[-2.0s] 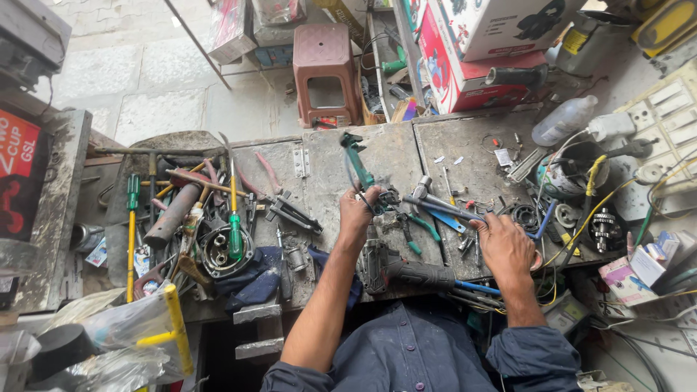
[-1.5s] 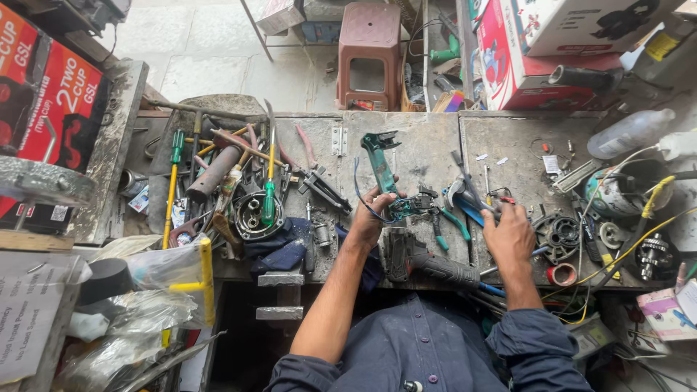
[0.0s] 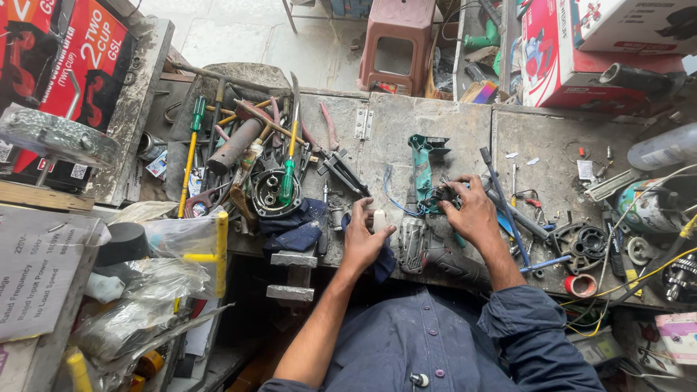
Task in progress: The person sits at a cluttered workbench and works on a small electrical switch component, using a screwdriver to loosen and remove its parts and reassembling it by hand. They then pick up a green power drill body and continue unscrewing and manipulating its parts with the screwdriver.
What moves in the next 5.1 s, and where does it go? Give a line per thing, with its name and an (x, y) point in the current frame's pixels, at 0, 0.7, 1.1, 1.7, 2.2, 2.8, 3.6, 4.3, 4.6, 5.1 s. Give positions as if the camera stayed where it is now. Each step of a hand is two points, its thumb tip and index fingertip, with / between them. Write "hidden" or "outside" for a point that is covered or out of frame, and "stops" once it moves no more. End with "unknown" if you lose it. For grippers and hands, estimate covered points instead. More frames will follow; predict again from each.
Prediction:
left hand: (391, 229)/(369, 203) (386, 224)/(375, 199) (434, 207)/(436, 181) (434, 203)/(430, 187) (432, 205)/(432, 187) (431, 203)/(442, 191) (428, 204)/(442, 190) (434, 203)/(446, 191) (434, 204)/(445, 192) (442, 205)/(446, 191)
right hand: (441, 204)/(445, 186) (442, 202)/(443, 184) (442, 205)/(446, 185) (458, 218)/(452, 203) (450, 210)/(447, 204) (457, 212)/(446, 221) (456, 212)/(458, 209) (457, 205)/(447, 212) (456, 209)/(456, 209) (461, 205)/(466, 203)

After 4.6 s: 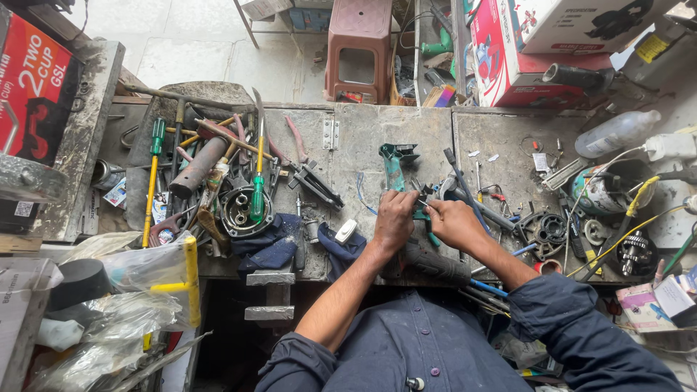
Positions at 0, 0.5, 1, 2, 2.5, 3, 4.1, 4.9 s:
left hand: (407, 208)/(417, 195) (415, 207)/(418, 194) stops
right hand: (429, 210)/(428, 210) (432, 206)/(437, 203) (430, 208)/(431, 199) (435, 203)/(440, 204) stops

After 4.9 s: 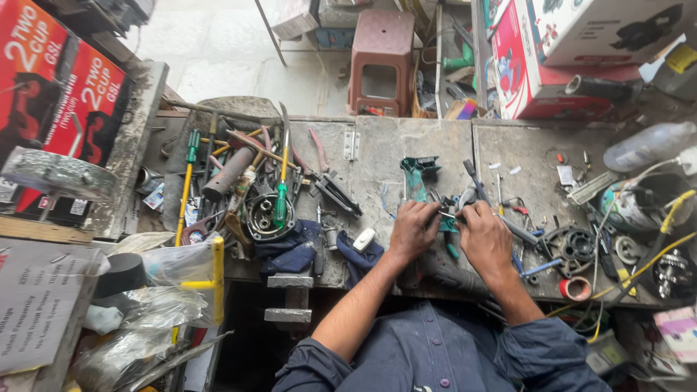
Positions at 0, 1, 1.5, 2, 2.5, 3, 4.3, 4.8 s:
right hand: (457, 225)/(460, 217) (449, 225)/(456, 217) (442, 210)/(446, 208) (442, 209)/(446, 204) (446, 210)/(449, 206) (447, 212)/(447, 207) (440, 214)/(440, 206) (441, 214)/(441, 209)

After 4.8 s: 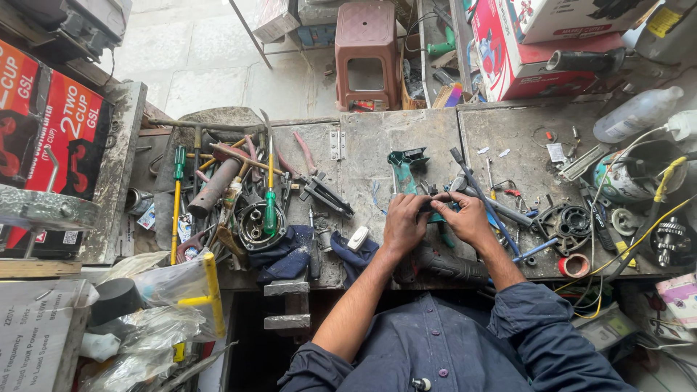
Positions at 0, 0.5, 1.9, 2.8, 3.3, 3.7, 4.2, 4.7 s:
small blue screwdriver: (453, 206) (452, 206) (455, 205) (455, 205) (452, 207) (458, 203) (469, 199) (462, 192)
right hand: (435, 204)/(435, 198) (433, 204)/(431, 199) (435, 203)/(434, 201) (437, 206)/(436, 202) (434, 203)/(438, 202) (453, 202)/(448, 193) (464, 201)/(475, 181) (460, 189)/(469, 177)

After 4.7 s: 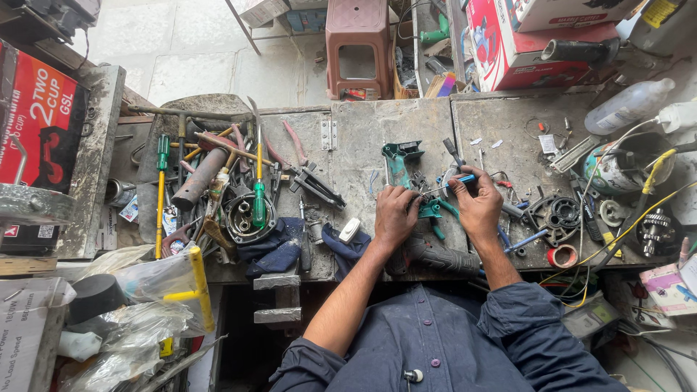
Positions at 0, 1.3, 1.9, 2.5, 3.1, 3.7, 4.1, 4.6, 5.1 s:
small blue screwdriver: (454, 183) (447, 179) (445, 178) (442, 196) (442, 196) (438, 194) (445, 199) (449, 197) (452, 198)
right hand: (452, 181)/(462, 168) (450, 175)/(454, 158) (455, 174)/(456, 158) (426, 193)/(431, 192) (427, 194)/(430, 191) (428, 193)/(430, 189) (431, 197)/(431, 191) (434, 192)/(432, 191) (433, 190)/(433, 189)

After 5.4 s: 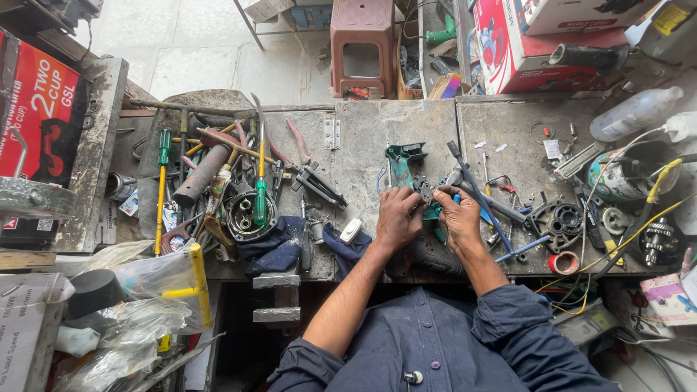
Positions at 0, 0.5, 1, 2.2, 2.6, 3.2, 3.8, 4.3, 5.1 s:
small black electrical switch: (427, 193) (425, 191) (423, 189) (423, 189) (428, 187) (415, 204) stops
small blue screwdriver: (456, 200) (466, 218) (459, 203) (461, 191) (468, 198) (447, 206) (448, 206) (444, 210) (449, 205)
left hand: (423, 208)/(420, 205) (425, 207)/(419, 206) (404, 188)/(396, 193) (433, 203)/(412, 188) (430, 200)/(418, 186) (424, 209)/(419, 193) stops
right hand: (437, 193)/(440, 189) (468, 178)/(473, 175) (445, 193)/(441, 187) (443, 183)/(445, 174) (449, 190)/(446, 183) (429, 204)/(425, 199) (430, 204)/(426, 199) (430, 203)/(431, 198) (438, 194)/(442, 201)

